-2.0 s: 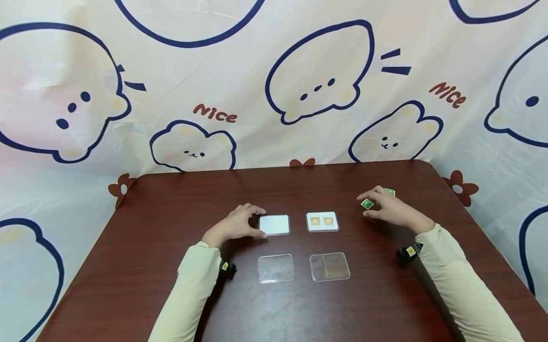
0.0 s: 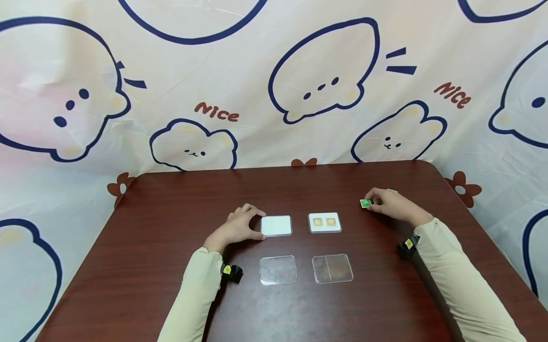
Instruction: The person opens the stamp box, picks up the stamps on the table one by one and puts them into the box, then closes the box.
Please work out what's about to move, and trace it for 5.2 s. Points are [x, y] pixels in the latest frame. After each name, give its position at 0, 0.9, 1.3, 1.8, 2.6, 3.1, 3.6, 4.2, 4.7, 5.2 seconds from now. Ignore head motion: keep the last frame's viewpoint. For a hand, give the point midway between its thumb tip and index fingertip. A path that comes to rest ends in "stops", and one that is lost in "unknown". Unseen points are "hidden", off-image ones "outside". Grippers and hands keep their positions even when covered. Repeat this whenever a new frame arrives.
green stamp: [365, 203] [316, 209] [295, 218] [279, 221] [271, 224] stops
right hand: [362, 204] [313, 211] [290, 219] [274, 222] [265, 224] [265, 222] [282, 211] [321, 199] [357, 195] [373, 193]

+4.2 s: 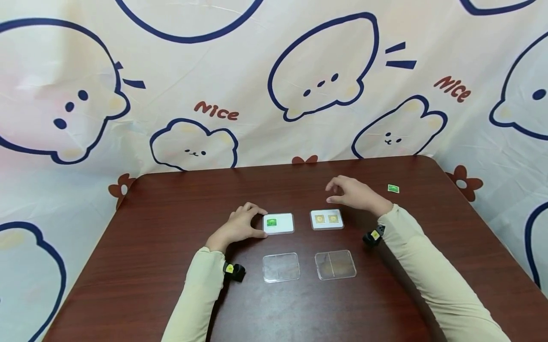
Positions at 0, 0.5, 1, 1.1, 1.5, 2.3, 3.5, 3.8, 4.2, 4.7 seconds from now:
green stamp: [393, 189] [393, 189] [393, 189] [393, 189] [393, 188] [392, 188] [372, 189] [351, 192] [323, 204] [294, 216]
right hand: [322, 196] [358, 191] [375, 189] [376, 189] [385, 190] [387, 190] [366, 190] [346, 194] [318, 205] [288, 218]

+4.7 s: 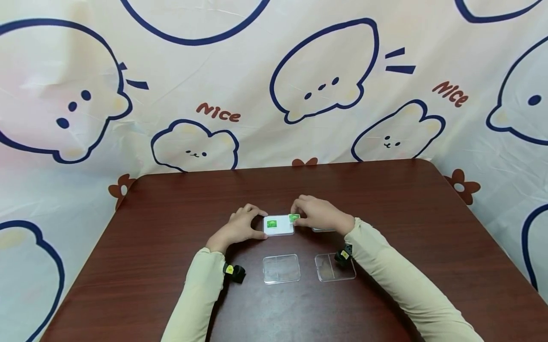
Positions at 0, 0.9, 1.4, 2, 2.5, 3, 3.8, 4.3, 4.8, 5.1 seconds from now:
clear plastic lid: [282, 269] [282, 269] [282, 269] [282, 269] [282, 269] [281, 270] [284, 252] [284, 229] [280, 226] [279, 226]
right hand: [288, 220] [279, 223] [279, 223] [284, 237] [285, 266] [282, 268] [286, 250] [286, 230] [283, 224] [281, 225]

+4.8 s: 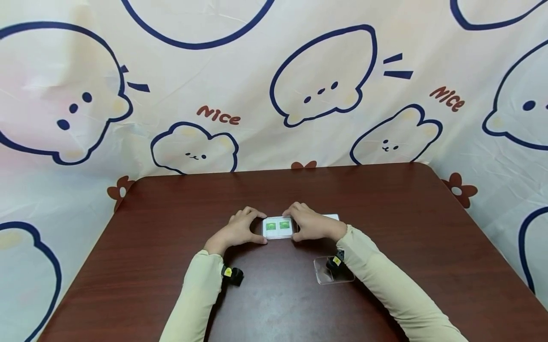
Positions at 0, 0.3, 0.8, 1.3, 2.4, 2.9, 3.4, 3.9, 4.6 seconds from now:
clear plastic lid: [334, 270] [334, 270] [334, 270] [334, 270] [334, 270] [334, 270] [335, 269] [335, 270] [335, 249]
left hand: [262, 229] [262, 229] [261, 228] [261, 228] [293, 213] [307, 220] stops
right hand: [282, 227] [280, 227] [278, 227] [278, 226] [313, 244] [335, 269] [337, 269] [338, 269] [336, 248]

